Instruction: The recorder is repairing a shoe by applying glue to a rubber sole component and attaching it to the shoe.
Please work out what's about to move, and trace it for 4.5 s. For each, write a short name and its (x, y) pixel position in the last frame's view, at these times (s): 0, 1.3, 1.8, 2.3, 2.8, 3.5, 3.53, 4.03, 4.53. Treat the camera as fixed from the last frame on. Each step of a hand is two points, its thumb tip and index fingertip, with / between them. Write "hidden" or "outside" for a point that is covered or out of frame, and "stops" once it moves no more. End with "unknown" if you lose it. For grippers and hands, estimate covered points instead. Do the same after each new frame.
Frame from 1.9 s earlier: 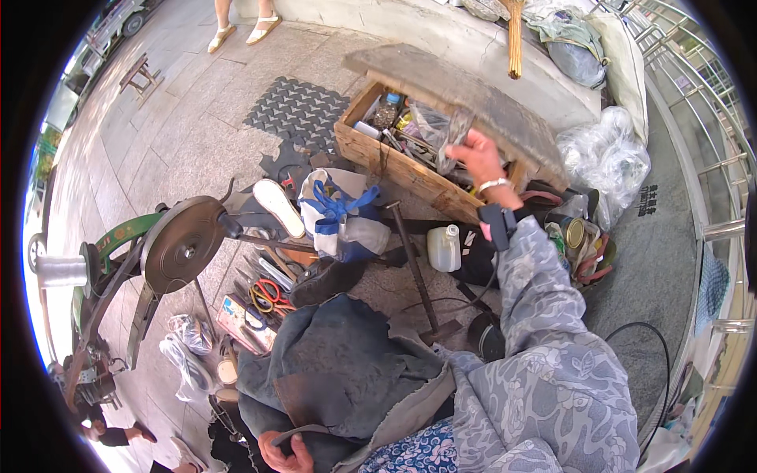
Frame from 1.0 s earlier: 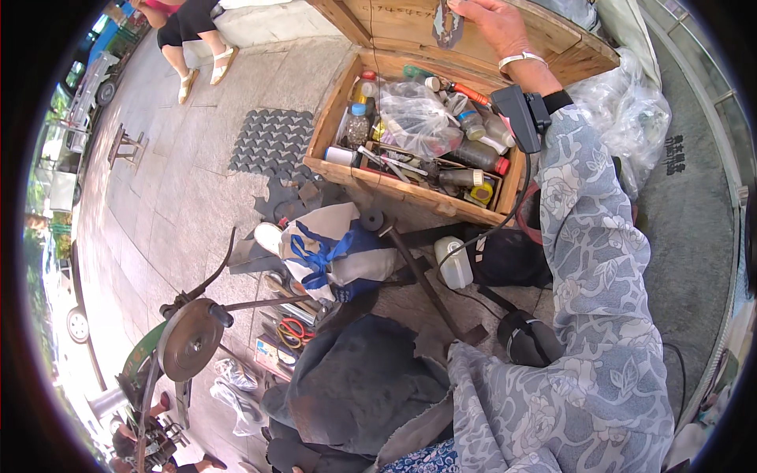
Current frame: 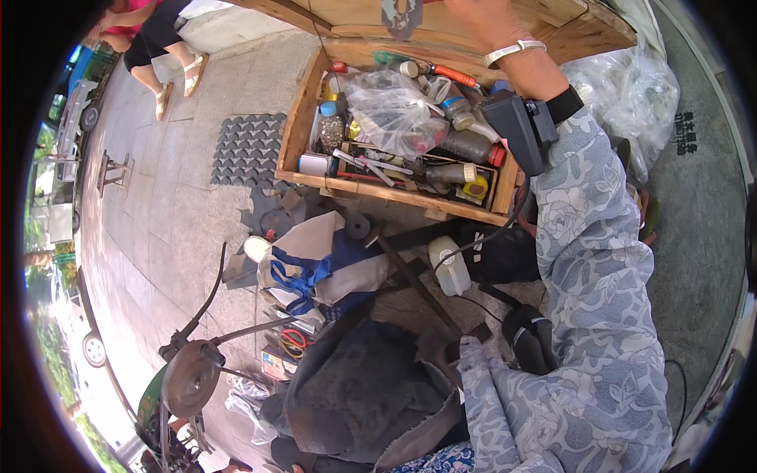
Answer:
clear plastic bag of supplies: (392, 112) (411, 82) (406, 101) stops
small bottle with beige cap: (452, 173) (452, 173) (452, 173) (449, 187) (452, 191) (463, 189) stops
left hand: (302, 468)/(302, 466) (321, 469)/(310, 461) (315, 470)/(305, 462) (313, 468)/(310, 465) (296, 463)/(295, 458) (294, 460)/(297, 459) (294, 459)/(298, 459) (286, 455)/(294, 462) (303, 468)/(301, 465)
right hand: outside (439, 112)/(417, 85) (427, 152)/(416, 145) (461, 197)/(457, 182) (467, 197)/(457, 182) (498, 165)/(492, 160) (498, 165)/(493, 159) (501, 167)/(495, 159) (507, 158)/(500, 152)

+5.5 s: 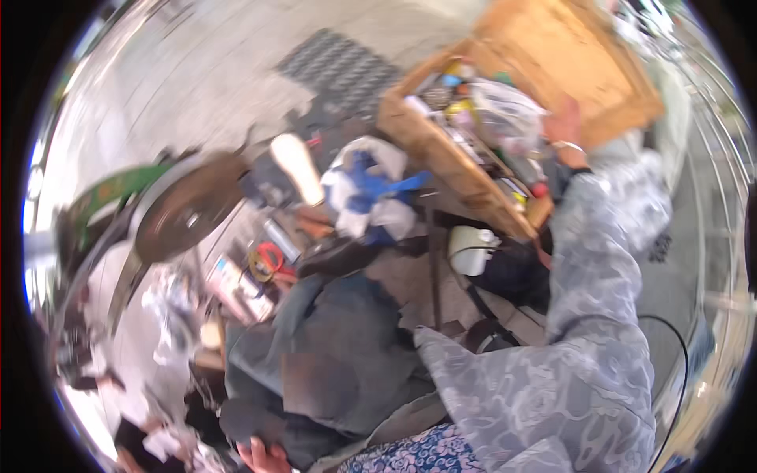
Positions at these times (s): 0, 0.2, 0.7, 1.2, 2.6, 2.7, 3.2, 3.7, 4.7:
wooden toolbox with hinged lid: (515, 118) (515, 118) (526, 120) (515, 116) (490, 148) stops
rounded black rubber heel piece: (252, 422) (245, 401) (249, 402) (255, 402) (262, 453) (259, 452) outside (319, 394) (333, 391)
left hand: (259, 438)/(249, 434) (258, 428)/(251, 420) (261, 428)/(255, 419) (259, 422)/(258, 420) (272, 466)/(262, 456) (267, 465)/(259, 455) outside (274, 448)/(253, 445) (264, 403)/(247, 403)
right hand: (549, 114)/(563, 94) (570, 97)/(593, 78) (517, 81)/(501, 49) (525, 101)/(530, 100) (362, 273)/(350, 253) (325, 363)/(307, 347) outside (330, 399)/(301, 384) (330, 400)/(317, 360)

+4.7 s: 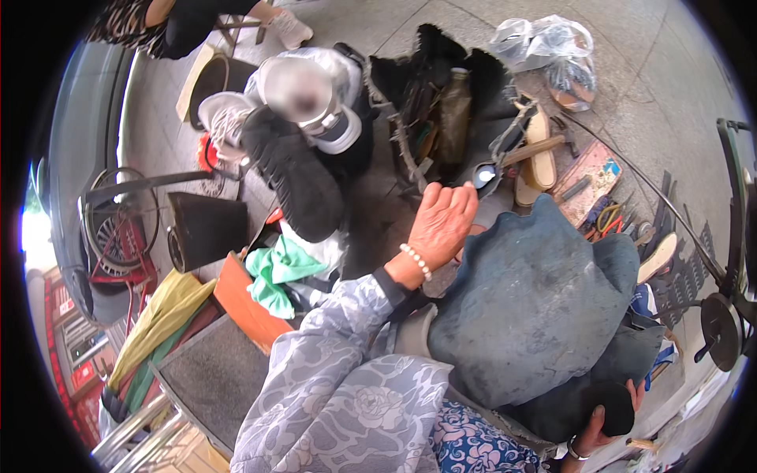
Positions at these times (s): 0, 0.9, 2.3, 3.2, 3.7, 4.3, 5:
rounded black rubber heel piece: (607, 408) (592, 421) (575, 440) (484, 220) (536, 260) (556, 344) (519, 330)
blue and white tote bag: (651, 325) (651, 325) (651, 325) (641, 322) (660, 386) (619, 439) (621, 442)
left hand: (474, 217)/(470, 186) (444, 181)/(461, 145) (552, 450)/(603, 400) (453, 217)/(480, 218) (509, 257)/(536, 260) (552, 356)/(564, 328) (507, 348)/(534, 309)
right hand: (600, 407)/(622, 385) (585, 422)/(604, 410) (574, 463)/(572, 437) (634, 324)/(634, 322) (668, 404)/(671, 398) (624, 454)/(616, 457) (626, 314)/(640, 306)

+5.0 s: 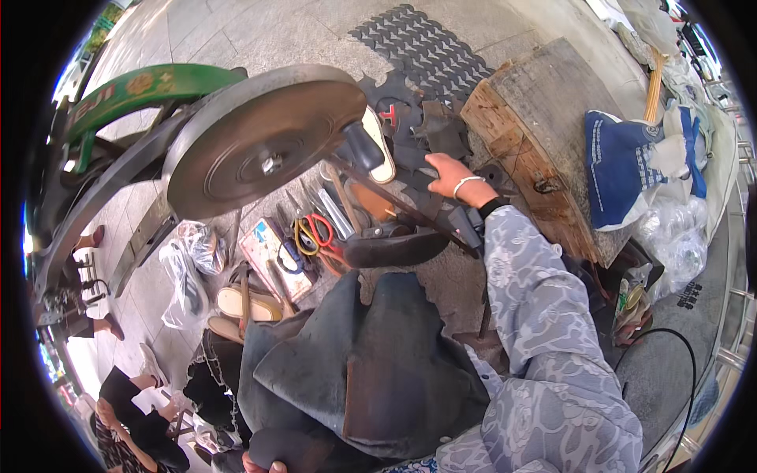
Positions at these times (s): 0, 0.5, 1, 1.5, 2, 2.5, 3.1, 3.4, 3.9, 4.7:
rounded black rubber heel piece: (287, 451) hidden hidden hidden hidden hidden hidden (264, 438) (265, 444) (265, 436)
olive-brown rubber scrap: (440, 128) (440, 128) (440, 128) (440, 128) (440, 128) (443, 140) (456, 134) (459, 135) (441, 123) (441, 123)
left hand: (281, 470)/(260, 451) outside (273, 467)/(261, 458) (268, 460)/(257, 450) (272, 469)/(265, 462) (263, 469)/(257, 454) (255, 460)/(247, 437) (259, 470)/(251, 453) (261, 472)/(253, 462) outside/(263, 466)
right hand: (431, 182)/(425, 155) (421, 167)/(414, 160) (439, 214)/(434, 213) (444, 182)/(448, 150) (427, 185)/(430, 154) (429, 167)/(425, 161) (432, 165)/(438, 140) (447, 163)/(449, 145) (416, 157)/(414, 130) (428, 152)/(420, 143)

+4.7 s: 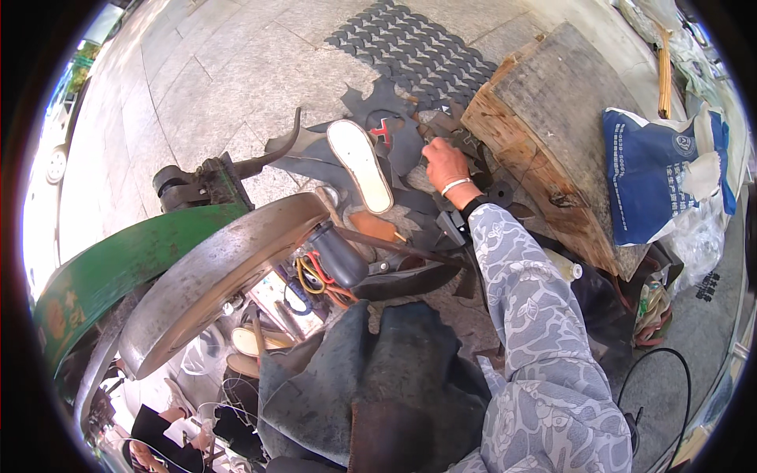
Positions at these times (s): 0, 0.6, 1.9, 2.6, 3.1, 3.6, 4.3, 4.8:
jagged blue-gray rubber sheet: (388, 116) (388, 116) (387, 146) (388, 126) (395, 128) stops
left hand: outside (237, 327)/(228, 296) unknown
right hand: (434, 164)/(424, 155) (398, 186)/(400, 172) (406, 211)/(395, 190) (386, 174)/(394, 169) (426, 217)/(421, 198) (415, 252)/(399, 248) (414, 202)/(408, 194) (446, 166)/(438, 134)

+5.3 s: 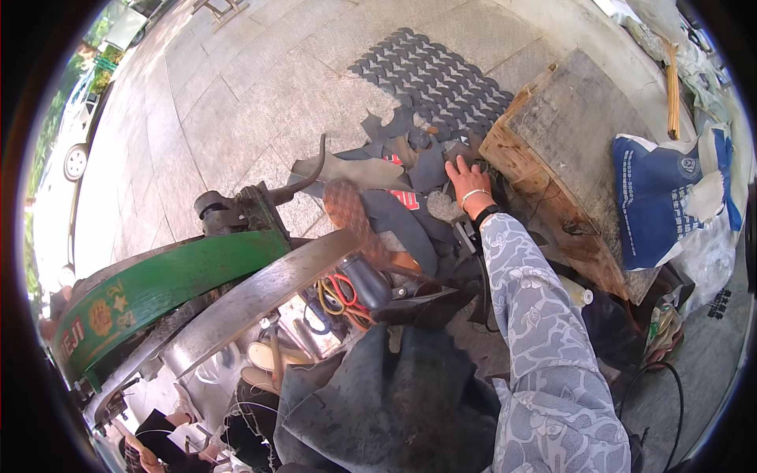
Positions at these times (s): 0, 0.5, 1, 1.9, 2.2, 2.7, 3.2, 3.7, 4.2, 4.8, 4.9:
rounded black rubber heel piece: outside outside outside outside outside outside outside outside outside outside (358, 472)
olive-brown rubber scrap: (464, 157) (472, 177) (474, 169) (464, 170) (464, 170) (464, 170) hidden hidden hidden hidden hidden
angular dark gray rubber scrap: hidden hidden (487, 209) (460, 207) (492, 200) (469, 317) (394, 446) outside outside outside outside
left hand: outside outside outside outside outside outside outside outside outside outside outside/(323, 463)
right hand: (460, 183)/(455, 170) (455, 210)/(452, 206) (502, 177)/(496, 163) (470, 214)/(456, 202) (486, 202)/(488, 175) (479, 309)/(466, 274) (405, 424)/(363, 395) outside outside outside outside

